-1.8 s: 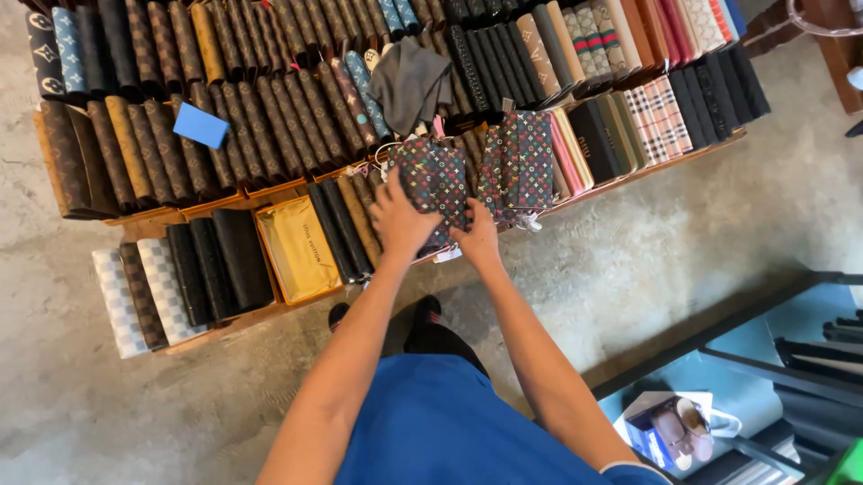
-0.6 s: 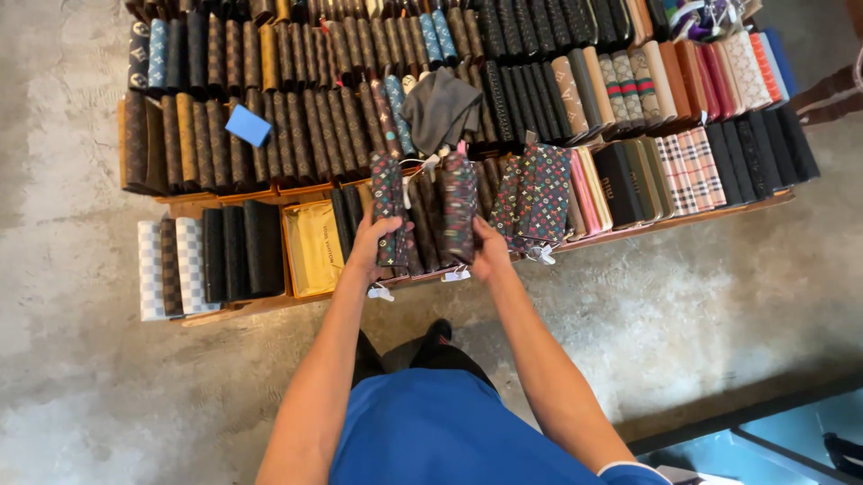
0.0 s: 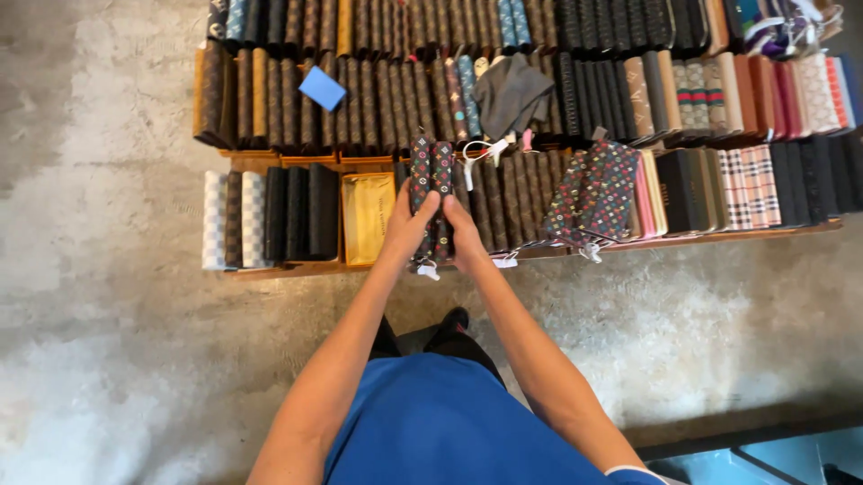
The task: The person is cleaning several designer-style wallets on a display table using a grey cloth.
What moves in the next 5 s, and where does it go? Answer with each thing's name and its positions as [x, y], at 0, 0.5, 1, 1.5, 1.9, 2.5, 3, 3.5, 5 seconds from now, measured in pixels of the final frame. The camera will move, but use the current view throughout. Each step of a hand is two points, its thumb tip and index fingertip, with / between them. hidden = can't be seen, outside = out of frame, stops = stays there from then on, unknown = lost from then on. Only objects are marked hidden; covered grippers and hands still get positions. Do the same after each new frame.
black multicolor monogram wallet: [421, 191] [343, 206] [352, 203] [345, 205] [335, 203] [328, 214] stops
black multicolor monogram wallet: [442, 193] [365, 206] [372, 205] [363, 205] [353, 200] [346, 210] stops
black multicolor monogram wallet: [566, 197] [566, 197] [566, 197] [566, 197] [566, 197] [555, 201] [544, 193] [557, 191] [362, 204]
black multicolor monogram wallet: [608, 190] [608, 190] [608, 190] [608, 190] [608, 190] [597, 193] [592, 184] [610, 205] [405, 195]
left hand: [434, 196]/[412, 178] [335, 208]/[328, 201] [340, 199]/[331, 190] [335, 217]/[319, 197] [353, 212]/[347, 185] [556, 203]/[558, 177] [563, 203]/[582, 184] [593, 227]/[591, 172] [357, 228]/[357, 200]
right hand: [450, 197]/[430, 193] [347, 211]/[348, 198] [350, 202]/[356, 191] [346, 216]/[361, 194] [364, 209]/[375, 187] [586, 205]/[606, 186] [580, 209]/[636, 185] [652, 225]/[628, 204] [398, 221]/[408, 187]

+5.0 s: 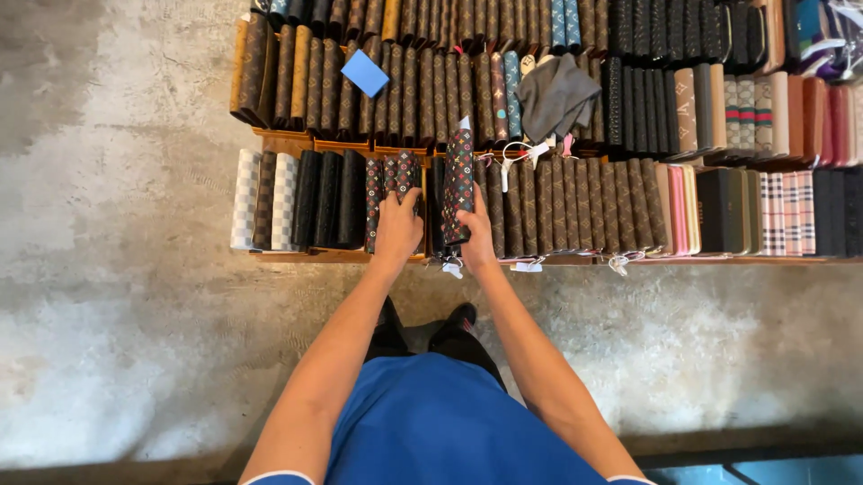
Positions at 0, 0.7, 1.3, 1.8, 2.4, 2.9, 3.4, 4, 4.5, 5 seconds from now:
black multicolor monogram wallet: [458, 186] [423, 185] [416, 193] [421, 194] [429, 205] stops
left hand: [413, 217]/[415, 188] [407, 213]/[412, 199] [395, 212]/[403, 186] [397, 217]/[400, 184] [447, 228]/[459, 198] [452, 219]/[463, 190] [473, 214]/[478, 198] [572, 166]/[577, 152] [577, 129]/[583, 109] [583, 112]/[581, 96]
right hand: [460, 214]/[469, 179] [420, 216]/[433, 182] [414, 227]/[432, 184] [420, 231]/[431, 181] [478, 231]/[490, 201] [480, 237]/[496, 209] [491, 232]/[506, 209] [576, 165]/[585, 145] [577, 91]/[595, 71] [602, 83]/[603, 69]

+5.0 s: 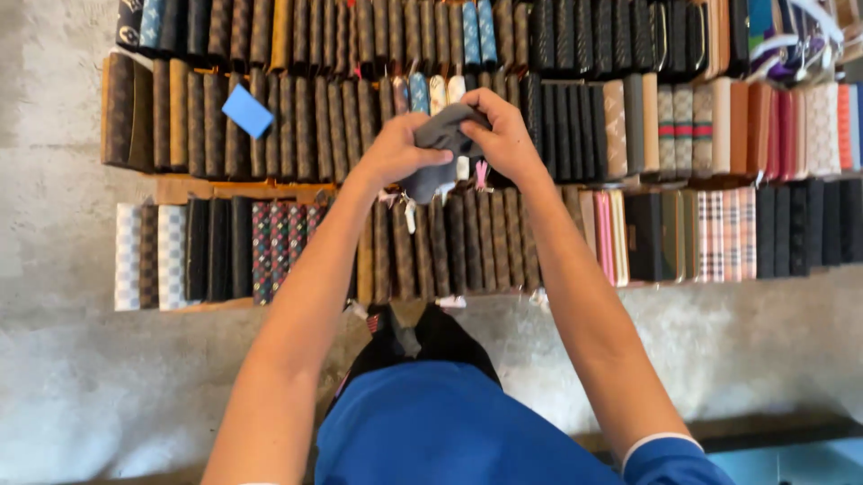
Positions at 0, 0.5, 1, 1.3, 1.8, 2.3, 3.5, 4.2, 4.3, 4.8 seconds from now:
grey cloth: [442, 143] [393, 228] [399, 251] [388, 248] [462, 240] [522, 256] [548, 343] [497, 207] [504, 239] [529, 258]
brown monogram zip wallet: hidden hidden hidden hidden [471, 299] [535, 302] [535, 279] [526, 282] [546, 266] [565, 258]
left hand: [446, 163]/[449, 140] [395, 250]/[380, 230] [414, 279]/[388, 242] [406, 278]/[377, 247] [483, 312]/[472, 273] [512, 313]/[521, 281] [518, 375]/[538, 370] [498, 225]/[512, 221] [500, 271]/[517, 262] [530, 285]/[525, 258]
right hand: [463, 129]/[459, 114] [419, 277]/[421, 256] [422, 290]/[427, 264] [421, 294]/[428, 268] [501, 279]/[454, 257] [557, 312]/[511, 269] [593, 288]/[537, 254] [545, 288]/[536, 262] [564, 274]/[551, 254] [580, 263]/[591, 248]

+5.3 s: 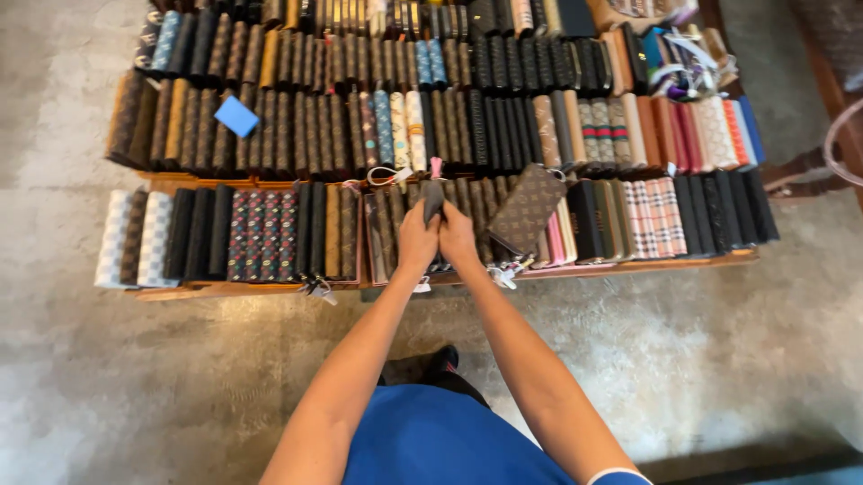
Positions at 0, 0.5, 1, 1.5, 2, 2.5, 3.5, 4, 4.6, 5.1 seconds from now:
grey cloth: [431, 201] [378, 220] [379, 220] [430, 166] [438, 155] [430, 179] [497, 235] [461, 199] [505, 194] [383, 213]
brown monogram zip wallet: hidden hidden [407, 233] [433, 238] [457, 221] [467, 193] [510, 201] [497, 230] [529, 197] [536, 212]
left hand: [437, 215]/[429, 198] [397, 242]/[369, 223] [391, 243]/[366, 215] [436, 192]/[420, 167] [441, 184]/[434, 153] [431, 190]/[437, 176] [477, 253]/[485, 225] [470, 202]/[479, 214] [502, 213]/[495, 198] [407, 222]/[374, 214]
right hand: [440, 215]/[436, 201] [413, 233]/[410, 206] [420, 214]/[421, 206] [462, 206]/[424, 197] [467, 207]/[446, 197] [488, 189]/[476, 176] [536, 195]/[486, 189] [521, 220]/[508, 217] [502, 218]/[512, 199] [432, 228]/[427, 212]

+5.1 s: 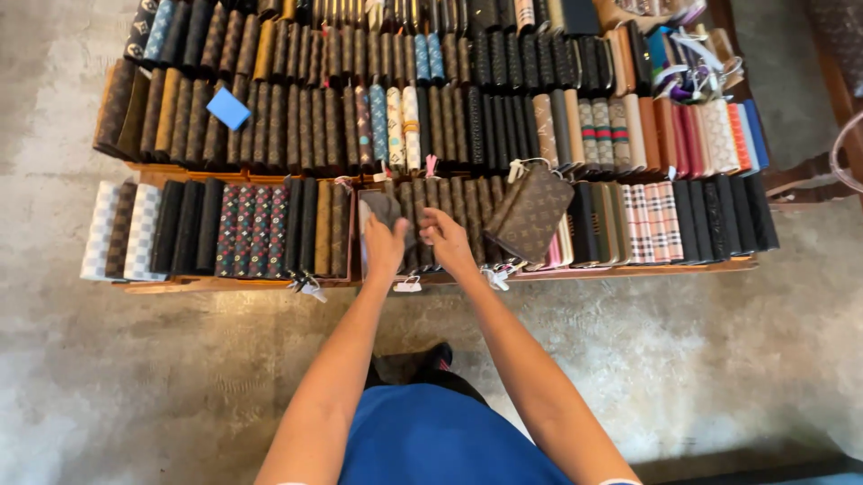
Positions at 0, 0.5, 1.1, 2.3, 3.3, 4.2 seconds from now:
grey cloth: [380, 210] [366, 202] [419, 170] [469, 166] [530, 233] [388, 194]
brown monogram zip wallet: hidden hidden [424, 226] [460, 231] [537, 202] [537, 202]
left hand: [404, 221]/[371, 211] [383, 226]/[353, 200] [417, 195]/[412, 160] [464, 180]/[455, 151] [514, 249]/[528, 220] [385, 191]/[376, 174]
right hand: [428, 227]/[424, 211] [421, 227]/[426, 210] [451, 204]/[410, 202] [477, 224]/[455, 209] [558, 206]/[551, 207] [426, 208]/[425, 193]

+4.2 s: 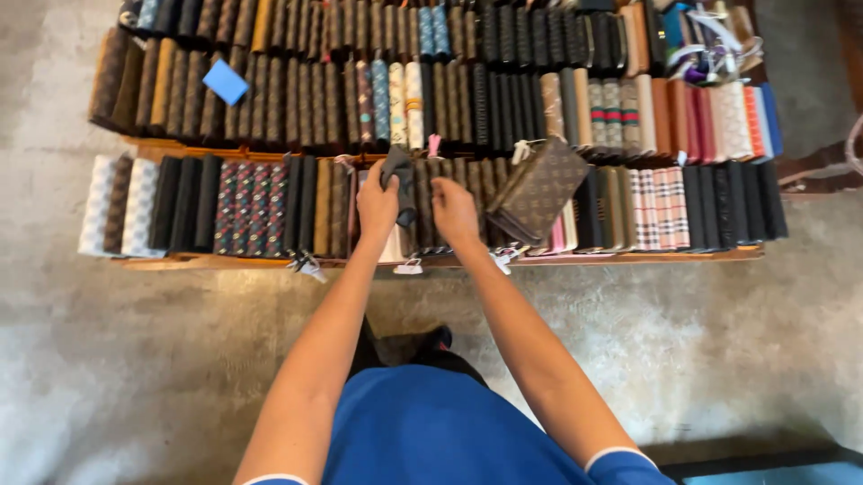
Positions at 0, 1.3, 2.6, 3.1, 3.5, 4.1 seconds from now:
grey cloth: [398, 181] [423, 174] [457, 117] [492, 128] [539, 187] [536, 162]
brown monogram zip wallet: hidden [441, 171] [493, 153] [497, 208] [579, 192] [563, 171]
left hand: [396, 178]/[386, 159] [410, 207]/[425, 182] [470, 142]/[482, 132] [495, 162]/[492, 132] [535, 213]/[536, 200] [531, 176]/[531, 156]
right hand: [436, 196]/[435, 181] [434, 206]/[455, 169] [512, 169]/[505, 149] [520, 194]/[492, 174] [572, 181]/[606, 177] [532, 192]/[556, 165]

